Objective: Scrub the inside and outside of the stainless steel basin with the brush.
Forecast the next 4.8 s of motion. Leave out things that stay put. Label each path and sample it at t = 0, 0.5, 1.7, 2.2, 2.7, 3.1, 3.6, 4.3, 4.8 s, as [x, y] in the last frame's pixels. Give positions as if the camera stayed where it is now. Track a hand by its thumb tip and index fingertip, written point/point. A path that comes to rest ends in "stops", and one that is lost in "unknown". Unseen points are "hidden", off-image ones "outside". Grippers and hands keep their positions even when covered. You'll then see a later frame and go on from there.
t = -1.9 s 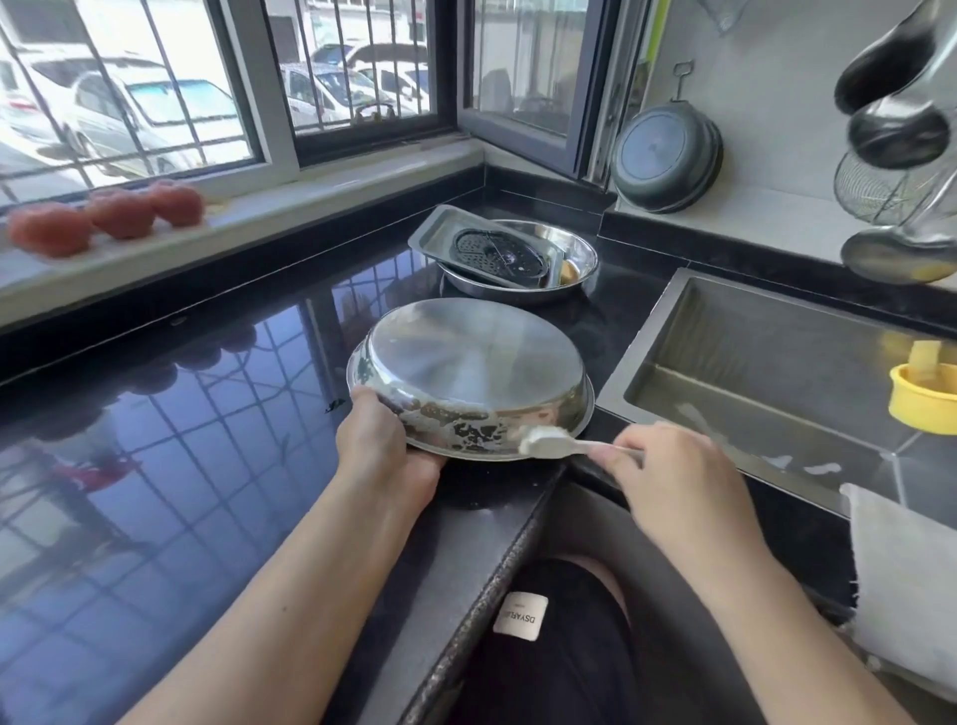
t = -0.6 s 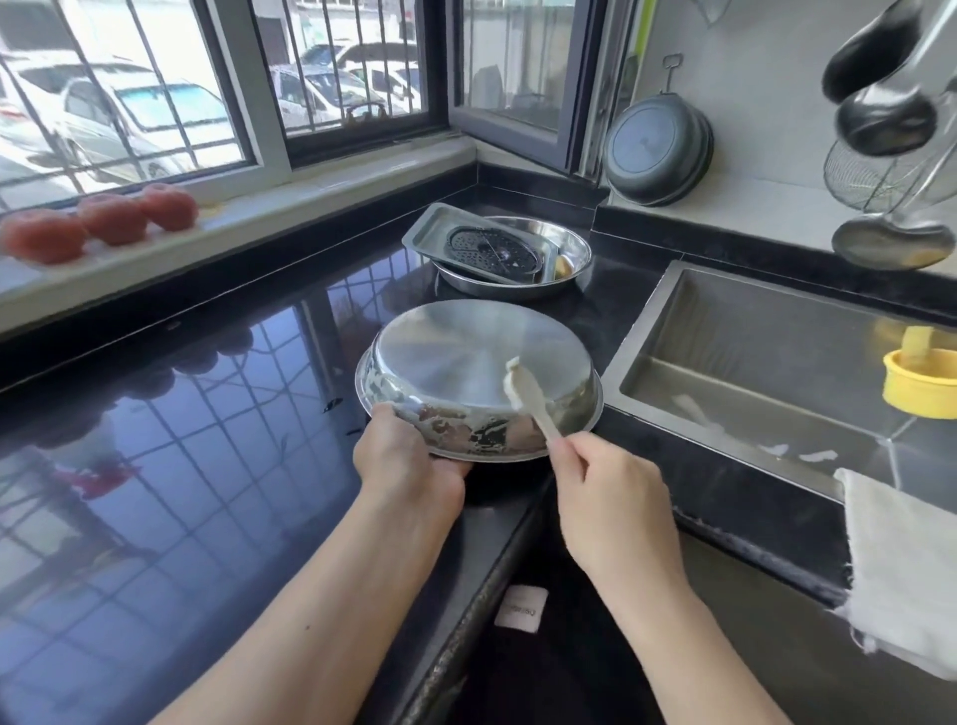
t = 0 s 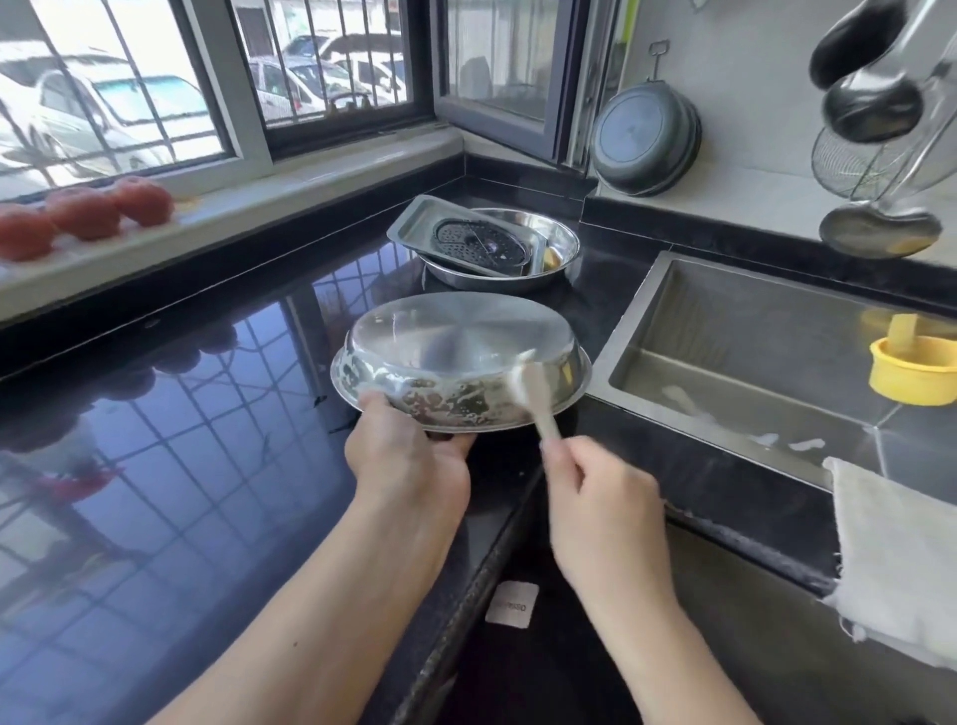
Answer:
stainless steel basin: [461, 360] [456, 360] [463, 366] [464, 367] [442, 364] [444, 366] [446, 362] [433, 360] [449, 359]
white dish brush: [544, 419] [494, 435] [514, 441] [571, 408] [493, 425] [480, 430] [542, 425] [539, 415] [501, 437]
left hand: [392, 383]/[412, 367] [399, 396]/[425, 380] [370, 390]/[392, 364] [372, 391]/[393, 364] [379, 401]/[401, 377] [400, 378]/[422, 375] [392, 355]/[409, 358] [426, 366]/[415, 368] [427, 359]/[433, 363]
right hand: [546, 439]/[550, 480] [509, 448]/[518, 485] [527, 444]/[543, 457] [572, 422]/[591, 478] [498, 439]/[517, 489] [489, 441]/[520, 494] [541, 440]/[555, 496] [544, 421]/[562, 470] [516, 447]/[540, 488]

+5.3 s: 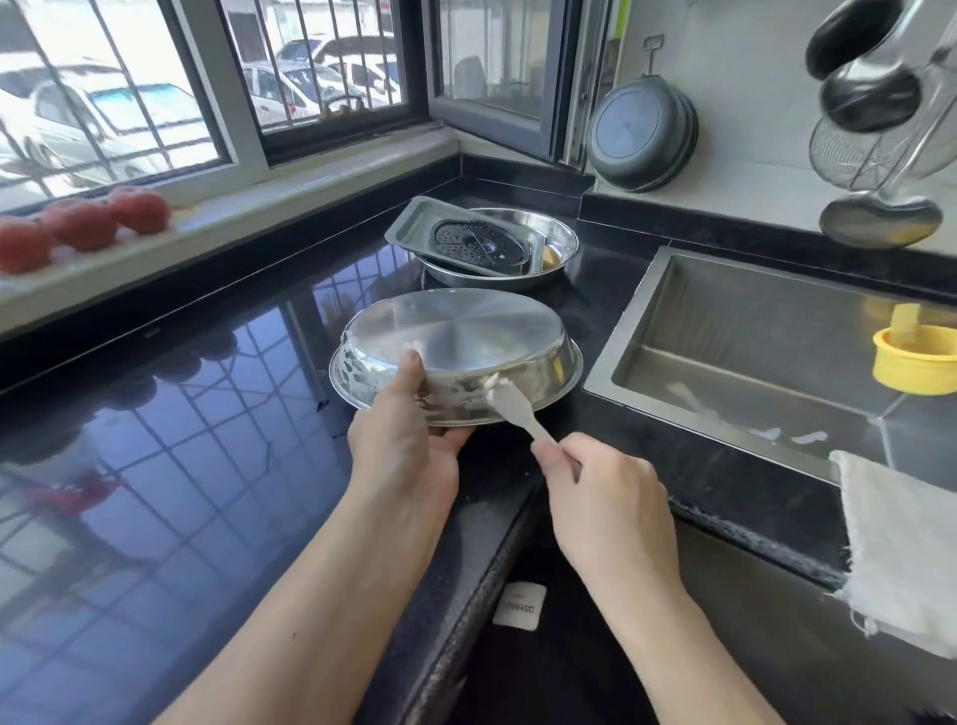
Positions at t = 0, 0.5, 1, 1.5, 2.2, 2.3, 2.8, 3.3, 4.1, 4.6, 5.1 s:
stainless steel basin: [456, 356] [459, 358] [461, 360] [471, 361] [453, 363] [454, 365] [459, 370] [453, 372] [460, 383] [456, 391] [453, 396]
white dish brush: [531, 425] [547, 430] [528, 415] [528, 430] [501, 443] [549, 407] [519, 439] [550, 409] [515, 436] [562, 419] [585, 383]
left hand: [428, 352]/[429, 355] [432, 358]/[431, 362] [438, 362]/[436, 365] [440, 363]/[451, 371] [427, 361]/[432, 365] [432, 365]/[437, 369] [369, 350]/[399, 346] [414, 368]/[413, 377] [389, 370]/[403, 371] [380, 372]/[377, 380] [373, 376]/[376, 386]
right hand: [539, 438]/[568, 489] [547, 443]/[562, 495] [529, 425]/[546, 482] [531, 435]/[547, 487] [510, 448]/[539, 497] [551, 417]/[574, 472] [524, 447]/[555, 500] [552, 418]/[570, 475] [520, 445]/[555, 493] [566, 428]/[595, 483] [590, 394]/[609, 435]

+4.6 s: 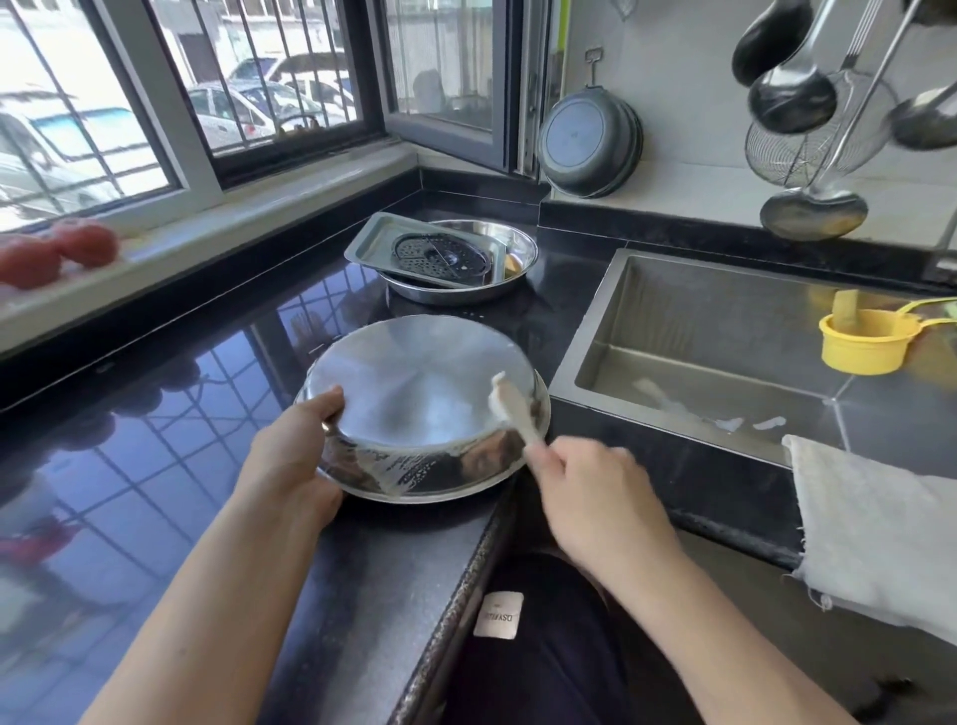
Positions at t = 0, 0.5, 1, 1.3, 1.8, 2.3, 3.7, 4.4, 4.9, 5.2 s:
stainless steel basin: [423, 405] [419, 411] [420, 410] [424, 404] [428, 395] [429, 392] [430, 397] [463, 387] [442, 391] [455, 400]
white dish brush: [525, 426] [546, 388] [546, 377] [557, 435] [513, 456] [511, 473] [497, 473] [418, 465] [631, 395] [621, 403]
left hand: [343, 392]/[343, 401] [337, 397]/[341, 406] [344, 396]/[344, 406] [347, 389]/[344, 396] [349, 381]/[356, 386] [359, 380]/[351, 390] [349, 384]/[350, 391] [421, 414]/[426, 416] [378, 405]/[367, 400] [373, 381]/[374, 401]
right hand: [529, 435]/[561, 487] [552, 399]/[572, 438] [550, 383]/[568, 422] [560, 446]/[568, 492] [515, 467]/[540, 527] [509, 485]/[521, 530] [508, 469]/[552, 497] [449, 468]/[449, 470] [645, 410]/[664, 458] [635, 417]/[605, 375]

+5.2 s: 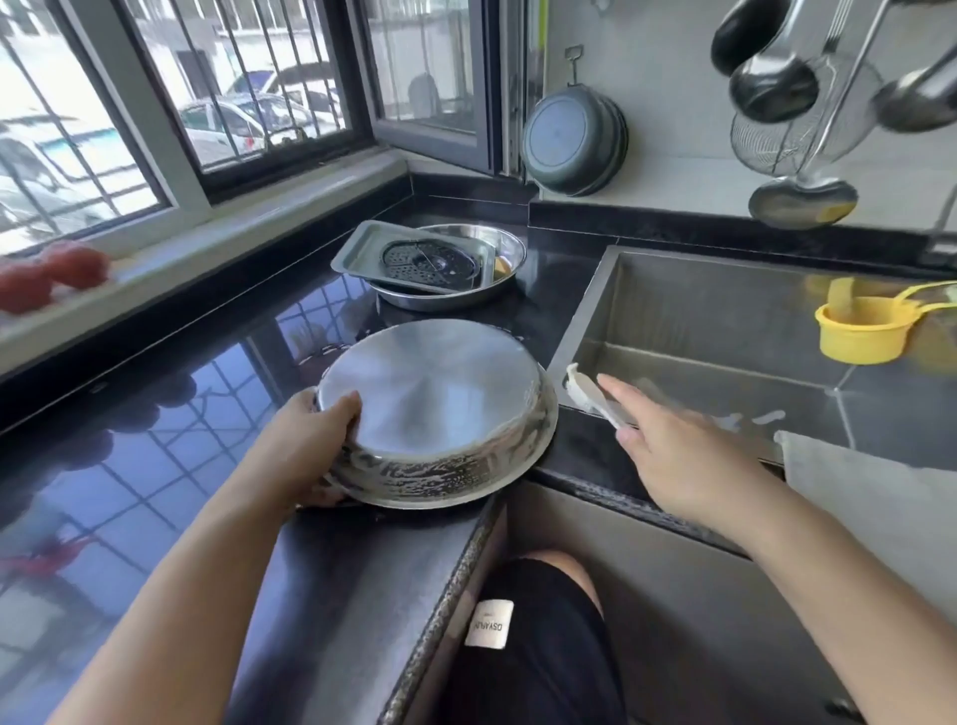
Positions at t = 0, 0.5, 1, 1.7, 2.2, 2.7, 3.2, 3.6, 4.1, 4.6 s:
stainless steel basin: [434, 410] [454, 400] stops
white dish brush: [604, 405] [565, 387] [543, 392] [510, 421] [494, 429] [476, 433] [453, 433] [491, 413] [438, 427] [381, 402]
left hand: [355, 392]/[358, 413] [360, 403]/[355, 399] [344, 436]/[335, 376] [353, 450]/[351, 390] [352, 447]/[351, 389] [353, 445]/[353, 387] [353, 447]/[353, 384] [352, 447]/[348, 394] [354, 443]/[344, 441] [354, 444]/[347, 435]
right hand: [619, 419]/[588, 377] [582, 391]/[544, 373] [569, 394]/[531, 383] [529, 423]/[499, 410] [529, 435]/[492, 420] [502, 431]/[481, 422] [488, 434]/[444, 420] [510, 414]/[478, 400] [460, 429]/[424, 419] [398, 404]/[375, 397]

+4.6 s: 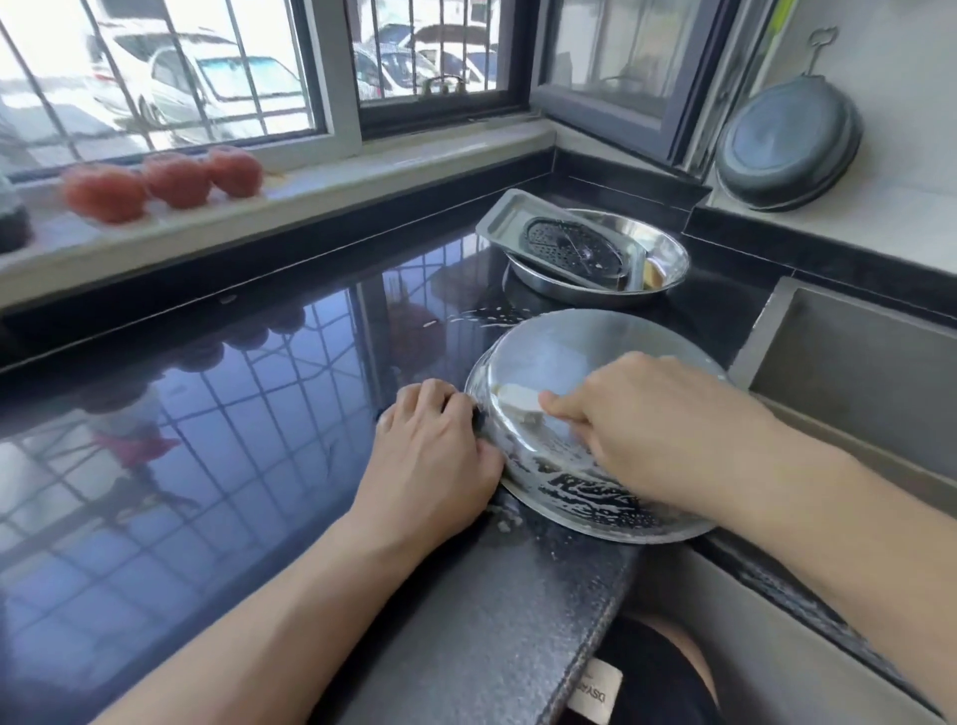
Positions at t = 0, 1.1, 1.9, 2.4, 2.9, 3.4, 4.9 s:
white dish brush: [534, 401] [566, 311] [602, 308] [619, 303] [641, 307] [615, 309] [542, 382]
right hand: [557, 409]/[524, 392] [588, 315]/[565, 316] [625, 315]/[597, 325] [645, 301]/[632, 302] [661, 317]/[646, 315] [638, 316]/[627, 310] [565, 385]/[542, 383]

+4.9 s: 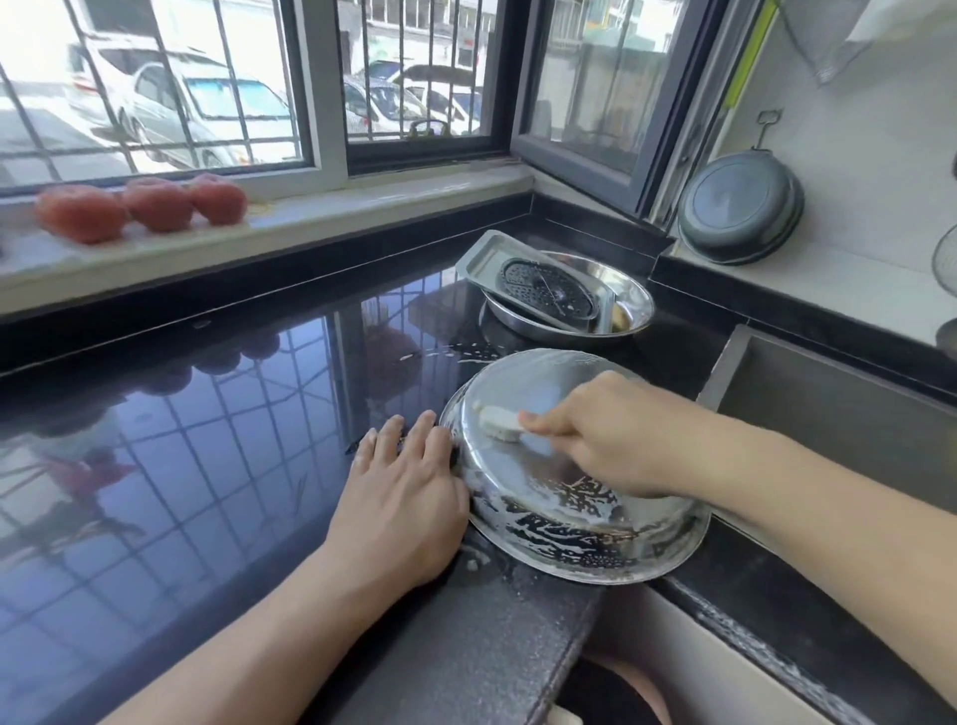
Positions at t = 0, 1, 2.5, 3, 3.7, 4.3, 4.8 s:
white dish brush: [513, 422] [564, 469] [706, 478] [689, 445] [672, 427] [674, 417] [654, 405]
left hand: [448, 470]/[446, 441] [449, 471]/[443, 449] [453, 468]/[470, 393] stops
right hand: [535, 426]/[514, 422] [595, 481]/[554, 460] [736, 493]/[688, 465] [727, 458]/[684, 433] [706, 435]/[669, 418] [710, 425]/[672, 406] [693, 412]/[655, 395]

